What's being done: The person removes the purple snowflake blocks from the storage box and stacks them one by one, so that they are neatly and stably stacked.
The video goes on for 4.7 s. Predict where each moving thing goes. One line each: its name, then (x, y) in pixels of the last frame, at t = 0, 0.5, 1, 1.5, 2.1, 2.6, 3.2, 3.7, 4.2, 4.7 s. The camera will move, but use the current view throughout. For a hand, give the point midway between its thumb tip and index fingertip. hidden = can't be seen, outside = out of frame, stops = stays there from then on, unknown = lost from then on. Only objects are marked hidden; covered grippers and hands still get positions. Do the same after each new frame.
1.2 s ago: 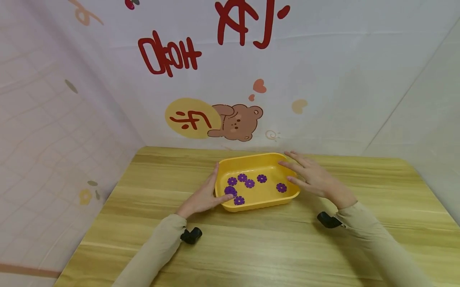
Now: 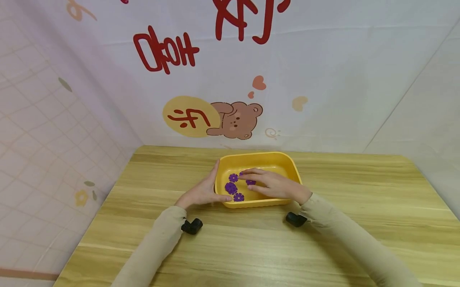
purple snowflake block: (230, 187) (230, 187) (230, 187) (231, 186) (236, 178) (236, 172) (246, 169) (265, 162) (281, 156) (297, 158)
right hand: (244, 184) (232, 185) (229, 188) (231, 189) (236, 179) (237, 175) (247, 171) (266, 165) (284, 158) (299, 159)

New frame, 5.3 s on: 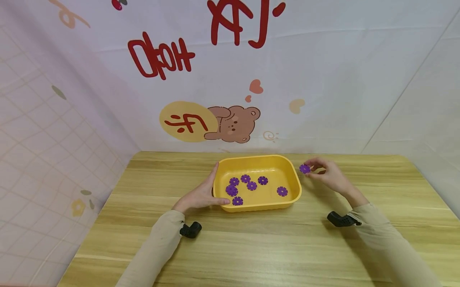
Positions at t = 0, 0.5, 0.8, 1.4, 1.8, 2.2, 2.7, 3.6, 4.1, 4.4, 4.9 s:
purple snowflake block: (305, 169) (309, 176) (314, 178) stops
right hand: (307, 170) (312, 178) (317, 181) (320, 176) (313, 171) (302, 166) (278, 169) (241, 184) (231, 191) stops

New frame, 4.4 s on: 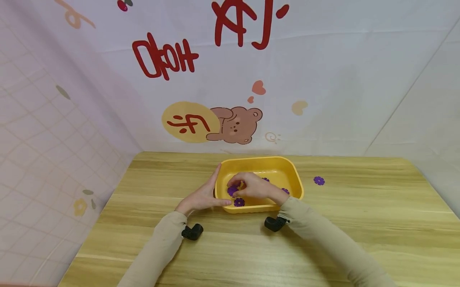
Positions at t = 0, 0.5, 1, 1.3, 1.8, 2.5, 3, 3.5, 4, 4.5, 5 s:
purple snowflake block: (232, 191) (232, 191) (231, 193) (230, 194) (229, 194) (228, 189) (239, 183) (258, 181) (277, 174) (291, 171) (304, 168)
right hand: (230, 192) (231, 193) (230, 194) (230, 195) (229, 196) (228, 190) (240, 185) (260, 182) (278, 177) (294, 173) (307, 170)

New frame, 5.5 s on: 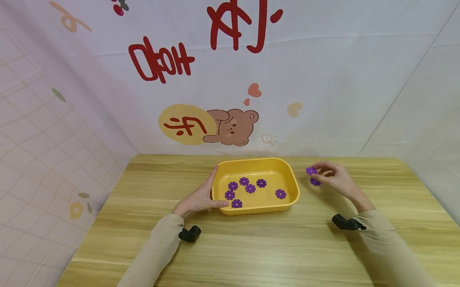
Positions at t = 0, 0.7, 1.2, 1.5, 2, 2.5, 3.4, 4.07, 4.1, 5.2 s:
purple snowflake block: (311, 171) (316, 180) stops
right hand: (314, 173) (320, 181) (318, 182) (318, 182) (318, 181) (316, 178) (291, 178) (264, 191) (263, 191) (238, 203)

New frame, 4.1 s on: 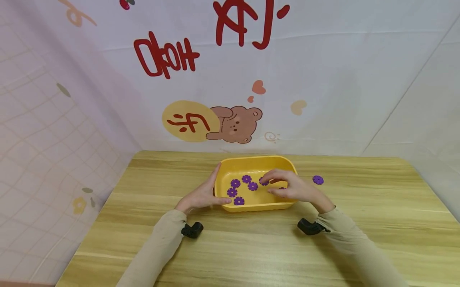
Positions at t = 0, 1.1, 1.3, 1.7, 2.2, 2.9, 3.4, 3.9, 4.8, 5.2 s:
purple snowflake block: (239, 201) (239, 201) (239, 201) (239, 201) (241, 199) (240, 195) (242, 186) (251, 180) (275, 175) (285, 174)
right hand: (266, 189) (241, 200) (240, 201) (239, 204) (239, 202) (239, 198) (243, 189) (252, 183) (276, 179) (287, 177)

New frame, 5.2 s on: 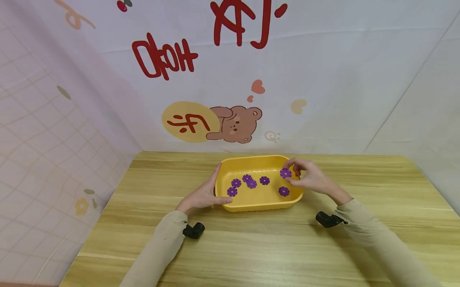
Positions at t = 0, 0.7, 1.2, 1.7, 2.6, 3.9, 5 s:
purple snowflake block: (285, 173) (306, 170) (319, 175) (320, 177) (319, 177) hidden (319, 178)
right hand: (288, 177) (309, 172) (320, 177) (321, 178) (321, 177) (294, 175) (271, 184)

